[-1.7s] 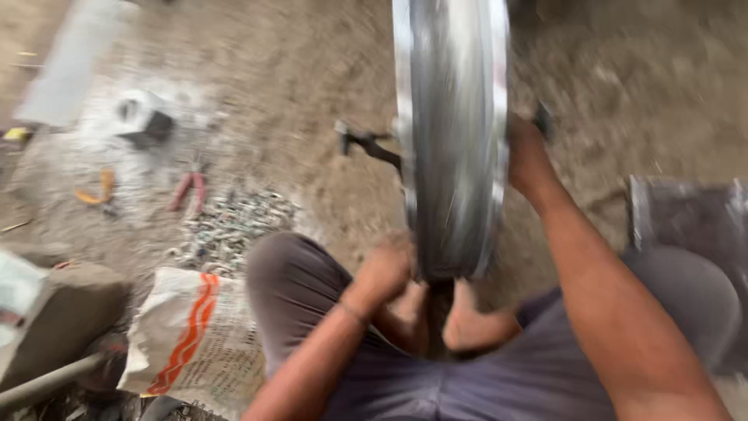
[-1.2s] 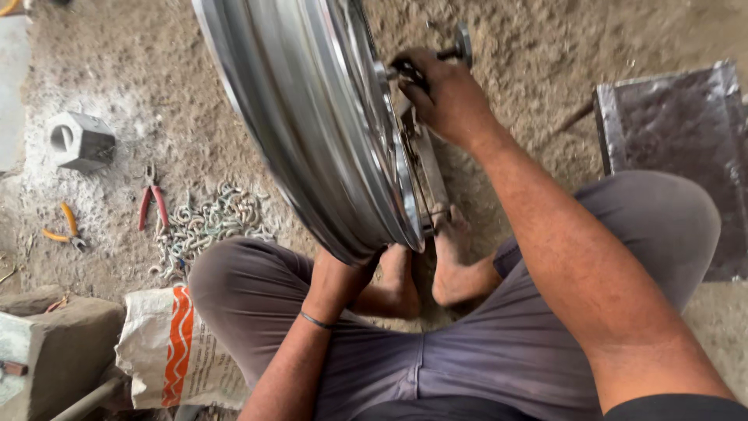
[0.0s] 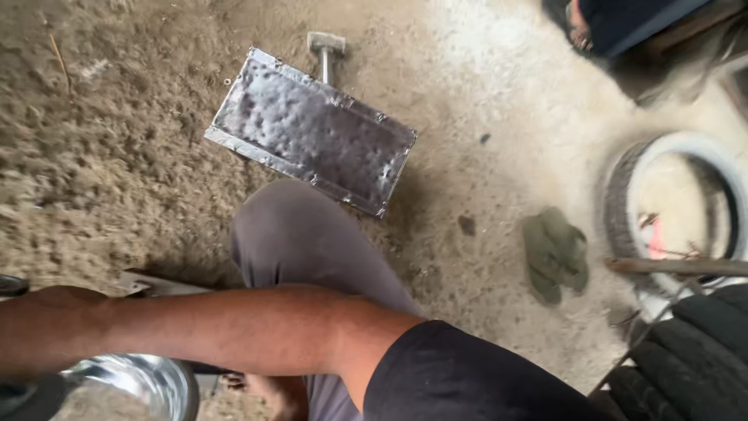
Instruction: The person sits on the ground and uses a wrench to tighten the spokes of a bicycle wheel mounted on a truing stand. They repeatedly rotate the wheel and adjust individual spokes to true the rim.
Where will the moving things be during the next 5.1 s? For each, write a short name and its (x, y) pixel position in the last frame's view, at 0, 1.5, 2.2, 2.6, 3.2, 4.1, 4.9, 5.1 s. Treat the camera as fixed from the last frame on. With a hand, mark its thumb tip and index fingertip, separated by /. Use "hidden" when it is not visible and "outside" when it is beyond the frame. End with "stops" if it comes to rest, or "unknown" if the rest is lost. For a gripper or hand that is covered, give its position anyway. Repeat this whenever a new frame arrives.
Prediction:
chrome spoked wheel: (129, 386) outside outside outside outside outside outside outside
small metal spoke wrench: hidden (27, 280) (22, 282) (24, 282) (28, 287) (39, 295) (98, 297) (103, 296)
left hand: (243, 344)/(234, 337) (178, 420)/(160, 417) (183, 404)/(170, 396) outside outside outside outside outside
right hand: (35, 324)/(23, 322) (37, 288)/outside (31, 292)/outside (28, 294)/outside (32, 297)/outside (58, 312)/outside (129, 266)/(109, 276) (123, 288)/(105, 295)

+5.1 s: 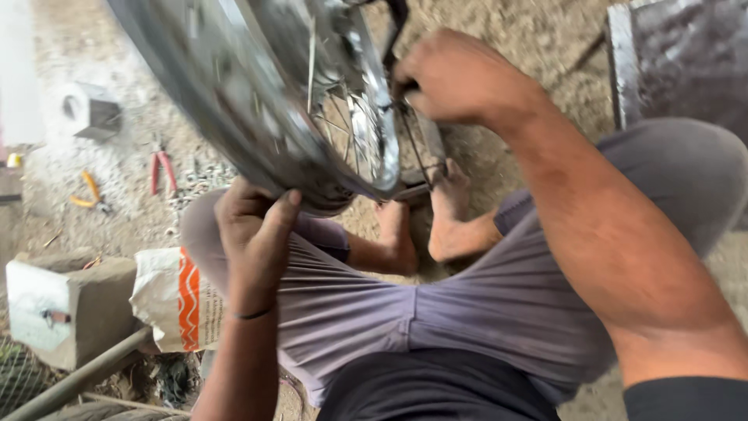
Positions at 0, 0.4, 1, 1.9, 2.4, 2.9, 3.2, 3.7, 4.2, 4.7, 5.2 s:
chrome spoked wheel: (275, 76) (246, 100) (232, 102) (203, 88) (211, 80) (221, 91) (221, 80) (224, 100) (220, 69) (216, 72) (225, 95)
small metal spoke wrench: (406, 87) (365, 117) (349, 102) hidden hidden hidden hidden hidden outside (341, 60) outside
left hand: (297, 194)/(294, 182) (246, 149)/(242, 132) (248, 147)/(246, 137) (224, 128)/(235, 117) (233, 126)/(254, 116) (238, 122)/(251, 102) (244, 121)/(251, 93) (205, 114)/(255, 131) (205, 108)/(243, 132) (196, 116)/(236, 148) (231, 126)/(237, 108)
right hand: (422, 94)/(406, 87) (351, 129)/(343, 121) (301, 110)/(308, 113) outside/(307, 48) outside/(342, 33) outside/(336, 30) outside (338, 81)/(335, 91) outside (361, 61)/(347, 47) (278, 11)/outside

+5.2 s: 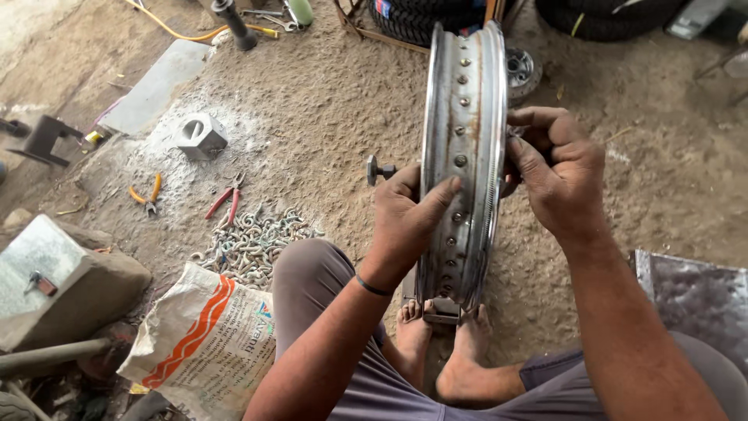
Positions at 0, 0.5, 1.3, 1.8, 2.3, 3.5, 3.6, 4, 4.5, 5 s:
right hand: (520, 147)/(517, 134) (498, 196)/(487, 205) (494, 184)/(483, 199) (479, 181)/(476, 178) (511, 149)/(514, 145) (506, 119)/(500, 101) (495, 151)/(492, 137) (479, 204)/(473, 197) (509, 117)/(507, 129) (524, 120)/(519, 157)

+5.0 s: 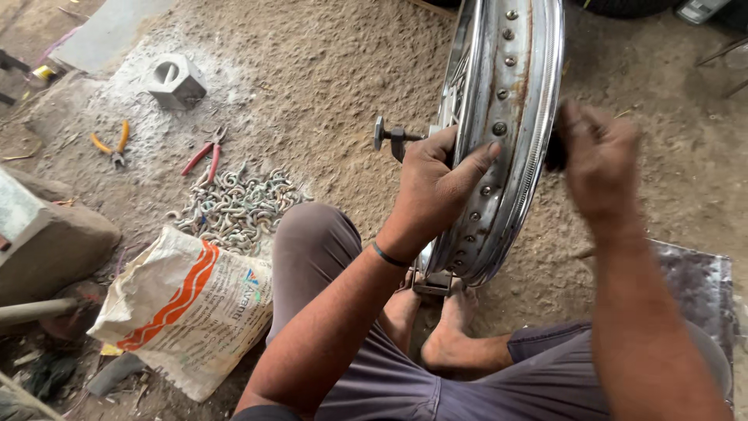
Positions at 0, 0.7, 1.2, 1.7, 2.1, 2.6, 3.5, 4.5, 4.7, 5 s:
chrome spoked wheel: (497, 134) (510, 123) (502, 159) (507, 143) (501, 129) (508, 121) (510, 154) (436, 150) stops
small metal spoke wrench: hidden hidden hidden hidden (576, 146) (553, 158) (526, 171) (523, 167) stops
left hand: (495, 147)/(492, 147) (499, 136)/(497, 143) (497, 154)/(490, 174) (500, 154)/(495, 161) (498, 144)/(494, 151) (501, 129)/(495, 149) (508, 69)/(501, 93) (442, 277)/(450, 263) (438, 276)/(445, 264) (437, 279)/(443, 268)
right hand: (578, 97)/(563, 138) (587, 41)/(557, 38) (532, 191)/(506, 195) (563, 126)/(555, 133) (536, 147)/(548, 143) (512, 161)/(509, 166) (520, 169)/(517, 159) (517, 174)/(517, 155) stops

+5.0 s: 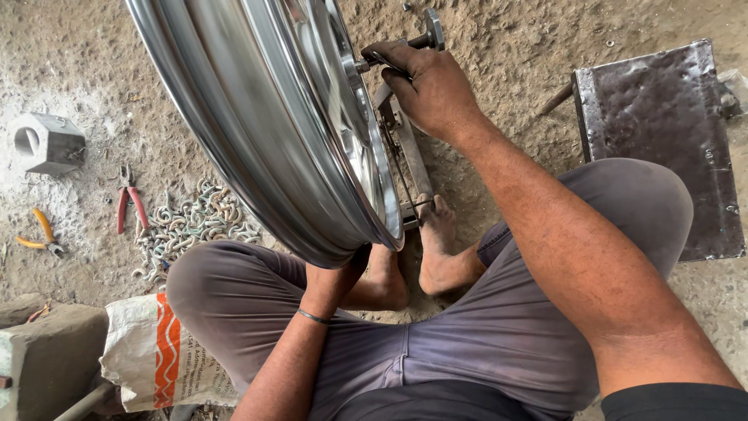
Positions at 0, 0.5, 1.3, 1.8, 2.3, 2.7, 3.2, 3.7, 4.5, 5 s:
chrome spoked wheel: (280, 108) (276, 113) (278, 116) (281, 121) (274, 120) (274, 121) (266, 122) (273, 119) (258, 123) (264, 152)
small metal spoke wrench: (388, 62) (390, 65) (388, 65) (389, 64) (386, 65) (387, 64) (382, 67) (391, 66) (383, 154) hidden
left hand: (368, 236)/(368, 223) (366, 236)/(363, 221) (357, 265)/(347, 249) (319, 250)/(321, 245) (365, 247)/(364, 232) (363, 248)/(364, 233) (362, 255)/(364, 240) (295, 242)/(293, 235) (292, 210)/(303, 201) (298, 227)/(308, 195)
right hand: (387, 75)/(374, 51) (390, 76)/(377, 54) (386, 74)/(373, 50) (384, 74)/(373, 50) (383, 73)/(372, 46) (386, 74)/(373, 51) (384, 78)/(371, 55) (397, 80)/(398, 71) (357, 172)/(350, 167) (302, 136)/(283, 112)

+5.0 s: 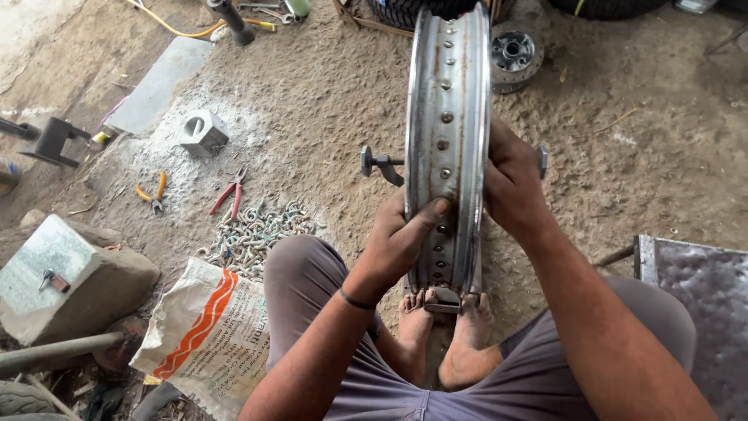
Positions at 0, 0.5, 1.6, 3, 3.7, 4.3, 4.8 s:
left hand: (444, 203)/(450, 192) (443, 193)/(449, 189) (445, 195)/(448, 183) (446, 188)/(449, 179) (441, 170)/(447, 171) (443, 170)/(451, 177) (442, 182)/(440, 171)
right hand: (475, 153)/(465, 139) (474, 139)/(461, 142) (487, 165)/(479, 153) (488, 166)/(489, 177) (464, 234)/(507, 244) (491, 202)/(474, 209) (478, 199)/(471, 209)

